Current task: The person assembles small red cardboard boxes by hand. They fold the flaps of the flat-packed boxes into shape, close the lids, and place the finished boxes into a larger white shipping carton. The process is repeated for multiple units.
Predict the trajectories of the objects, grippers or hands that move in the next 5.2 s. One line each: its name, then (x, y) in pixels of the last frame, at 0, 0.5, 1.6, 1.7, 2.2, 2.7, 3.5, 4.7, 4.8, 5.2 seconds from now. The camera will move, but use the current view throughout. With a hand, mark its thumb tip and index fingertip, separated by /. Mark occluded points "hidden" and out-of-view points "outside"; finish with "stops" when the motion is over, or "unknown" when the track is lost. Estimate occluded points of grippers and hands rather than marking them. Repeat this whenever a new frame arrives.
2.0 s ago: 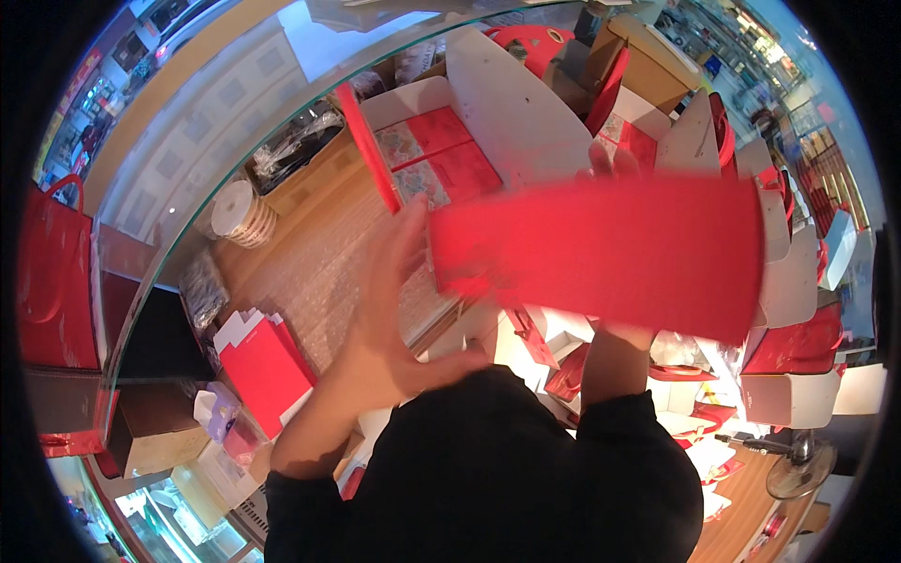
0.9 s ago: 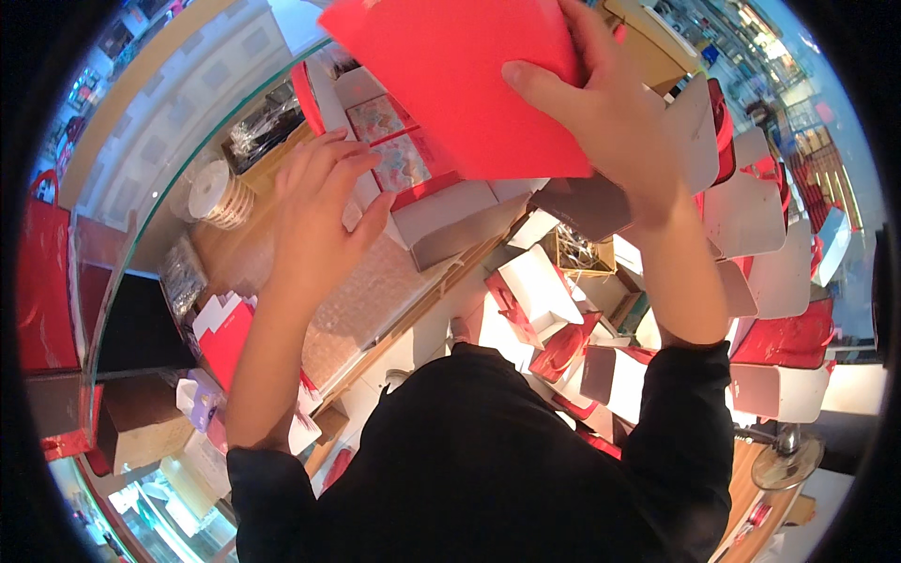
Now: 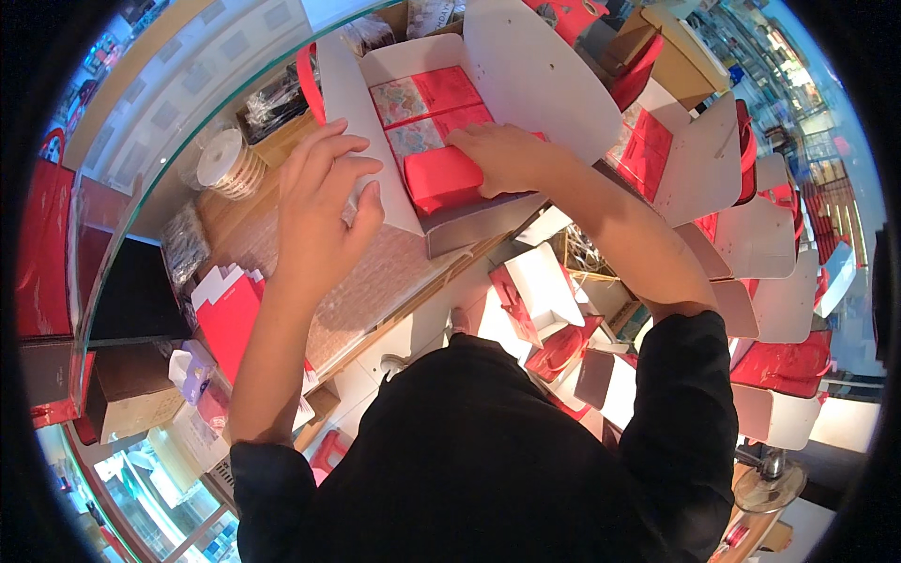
small red box with floral panel: (458, 175) (456, 168) (458, 182) (459, 183) (465, 183) (474, 182) (449, 192) (447, 191) (450, 208) (457, 333)
red and brown gift carton with handles: (450, 141) (453, 143) (452, 143) (451, 144) (462, 130) (462, 130) (462, 130) (442, 132) (448, 146) (451, 259)
left hand: (365, 188)/(371, 172) (368, 186)/(372, 171) (370, 185)/(373, 171) (368, 186)/(373, 172) (432, 186)/(429, 174) (429, 226)/(423, 221) (432, 210)/(427, 207) (400, 221)/(391, 200) (400, 240)/(395, 226) (399, 375)/(401, 369)
right hand: (489, 184)/(453, 140) (486, 184)/(456, 138) (474, 190)/(444, 169) (474, 193)/(441, 168) (473, 217)/(436, 172) (523, 175)/(517, 173) (485, 199)/(481, 198) (521, 192)/(529, 183) (524, 202)/(529, 196) (548, 342)/(547, 323)

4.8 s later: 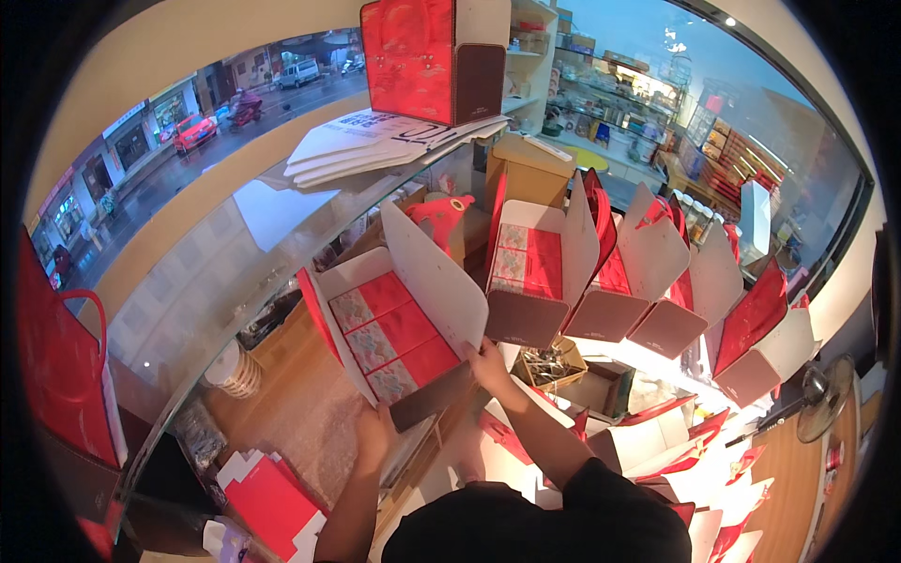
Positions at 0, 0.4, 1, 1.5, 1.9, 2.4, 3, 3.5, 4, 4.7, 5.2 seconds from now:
small red box with floral panel: (412, 372) (446, 453) (407, 254) (384, 80) hidden hidden hidden hidden hidden hidden hidden
red and brown gift carton with handles: (394, 327) (420, 396) (540, 179) (391, 64) (381, 84) (370, 87) stops
left hand: (383, 404)/(376, 397) (413, 495)/(415, 494) (531, 466)/(482, 389) (365, 151)/(325, 110) (366, 140)/(343, 115) (465, 160)/(430, 128) (387, 392)/(387, 374) (391, 463)/(408, 449) (475, 476)/(477, 450) (503, 486)/(496, 481) (516, 488)/(509, 475)
right hand: (464, 347)/(468, 341) (518, 432)/(514, 421) (738, 276)/(730, 240) (463, 44)/(458, 40) (413, 98)/(421, 77) (490, 123)/(453, 110) (405, 446)/(379, 399) (448, 450)/(450, 452) (468, 472)/(467, 481) (639, 403)/(657, 389) (744, 345)/(763, 344)

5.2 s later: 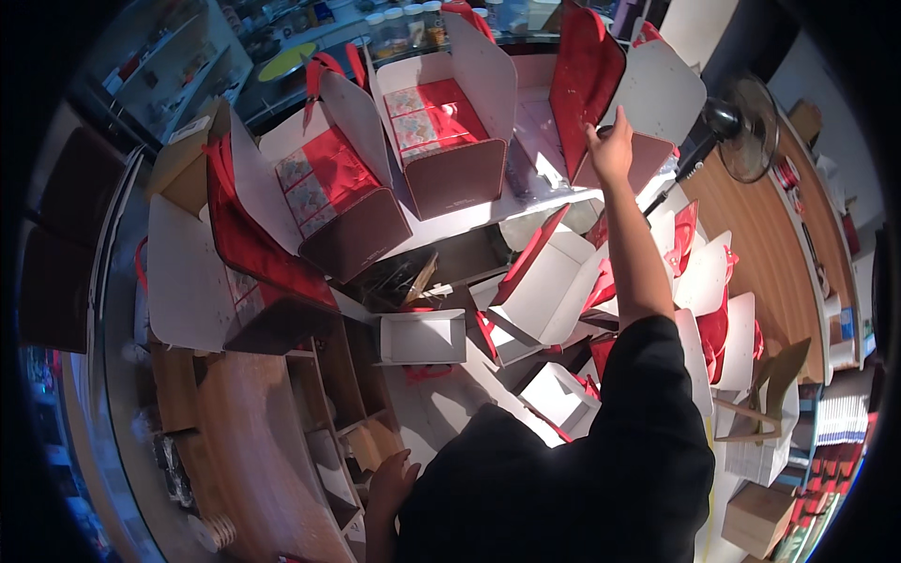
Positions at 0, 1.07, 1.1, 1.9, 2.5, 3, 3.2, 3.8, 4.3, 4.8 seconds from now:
red and brown gift carton with handles: (622, 101) (621, 97) (637, 104) (442, 435) (253, 492) (251, 467) (262, 448) (308, 476) (235, 451) (204, 415)
left hand: (418, 465)/(408, 451) (439, 459)/(428, 447) (441, 459)/(429, 446) (468, 541)/(473, 521) outside/(356, 546) (370, 549)/(362, 532) (371, 521)/(363, 507) (353, 523)/(344, 514) (345, 527)/(344, 515) outside
right hand: (587, 127)/(617, 112) (650, 110)/(656, 115) (668, 98)/(674, 106) outside outside outside/(331, 560) (384, 553)/(369, 553) outside/(376, 560) (307, 520)/(280, 516) (284, 491)/(257, 486)

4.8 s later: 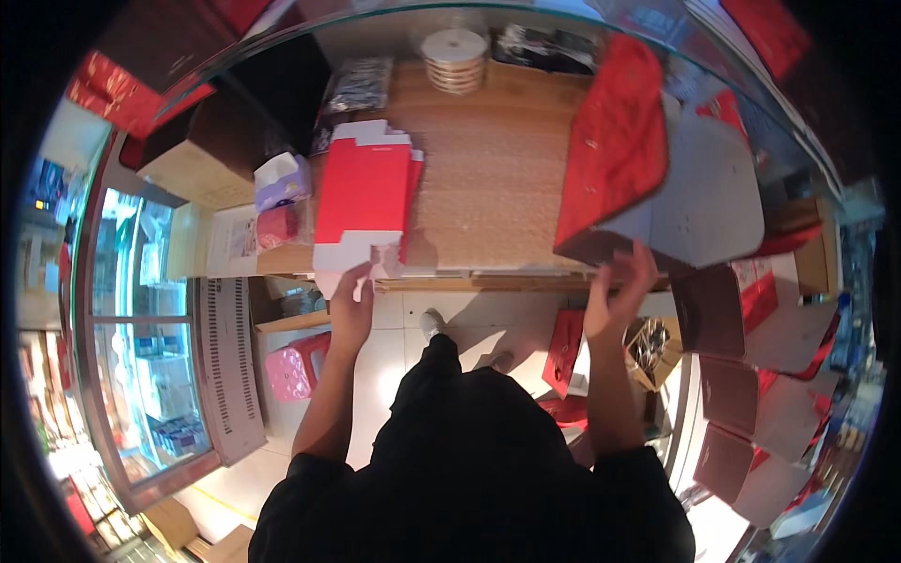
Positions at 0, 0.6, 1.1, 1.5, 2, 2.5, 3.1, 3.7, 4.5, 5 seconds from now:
red folding box with white flaps: (362, 194) (375, 188) (370, 184) (382, 171) (404, 167) (444, 178) (427, 186) (441, 161) (431, 229) (442, 246)
left hand: (368, 281)/(368, 267) (355, 247)/(348, 225) (354, 248)/(347, 226) (351, 245)/(342, 222) (383, 175)/(378, 125) (443, 203)/(437, 183) (444, 220)/(453, 197) (416, 181)/(388, 115) (451, 247)/(428, 162) (453, 258)/(430, 205)
right hand: (590, 268)/(615, 243) (419, 216)/(433, 213) (421, 210)/(426, 211) (425, 197)/(427, 189) (518, 228)/(523, 219) (500, 243)/(518, 194) (476, 236)/(502, 158) (495, 195)/(501, 178) (487, 217)/(470, 200) (480, 227)/(469, 213)

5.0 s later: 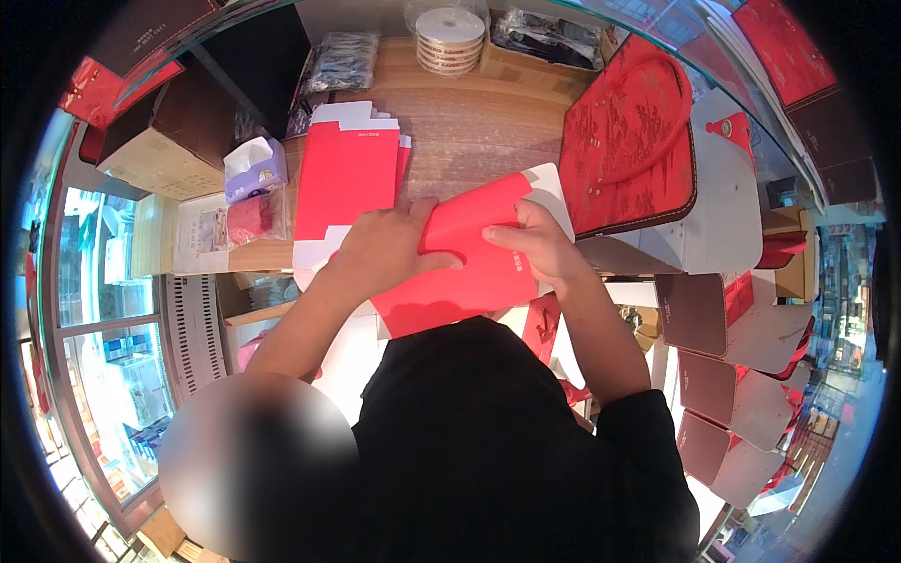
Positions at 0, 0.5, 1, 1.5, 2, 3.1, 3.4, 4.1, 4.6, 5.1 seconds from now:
red folding box with white flaps: (450, 256) (441, 197) (453, 199) (460, 191) (461, 198) (485, 214) (487, 211) (482, 207) (476, 211) (460, 229)
left hand: (457, 266)/(428, 206) (416, 205)/(394, 185) (413, 207)/(413, 190) (432, 226)/(411, 188) (442, 233)/(393, 155) (448, 227)/(421, 153) (452, 220)/(423, 142) (464, 222)/(453, 139) (480, 234)/(460, 125) (452, 240)/(444, 158)
right hand: (487, 233)/(473, 215) (508, 223)/(548, 160) (494, 205)/(502, 159) (490, 226)/(507, 161) (490, 255)/(546, 149) (530, 224)/(549, 166) (525, 227)/(544, 161) (514, 227)/(515, 172) (519, 191)/(517, 129) (532, 167)/(519, 134)

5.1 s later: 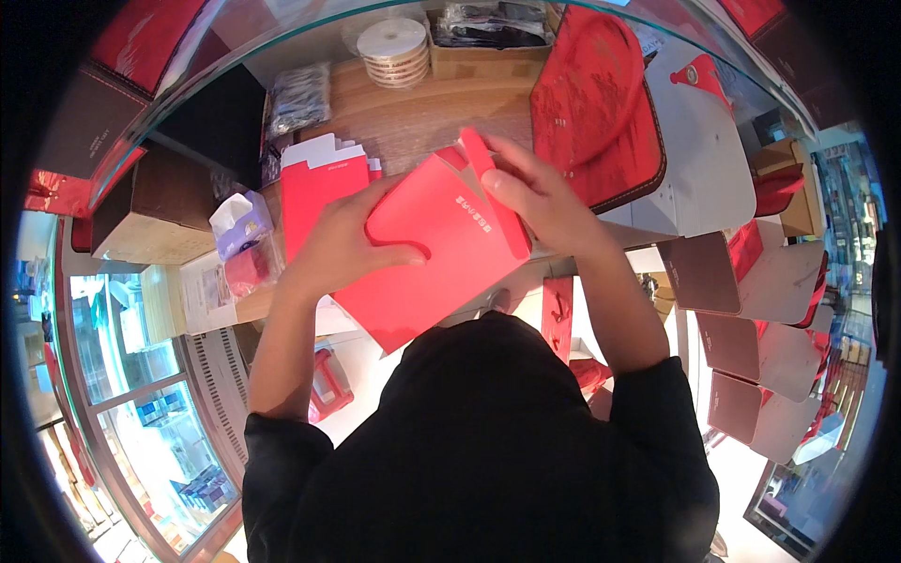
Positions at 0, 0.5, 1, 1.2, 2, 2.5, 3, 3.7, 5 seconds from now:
red folding box with white flaps: (429, 251) (415, 242) (414, 238) (413, 244) (413, 255) (416, 256) (415, 261) (431, 269) (455, 222)
left hand: (424, 263)/(402, 182) (407, 253)/(382, 183) (402, 262)/(380, 185) (402, 263)/(380, 190) (402, 273)/(382, 193) (407, 277)/(386, 198) (410, 280)/(394, 204) (423, 287)/(413, 209) (441, 244)/(407, 184)
right hand: (484, 175)/(469, 140) (457, 192)/(451, 145) (455, 196)/(458, 126) (460, 194)/(461, 123) (462, 215)/(445, 164) (458, 246)/(443, 176) (460, 259)/(452, 182) (471, 219)/(451, 173) (493, 218)/(513, 146)

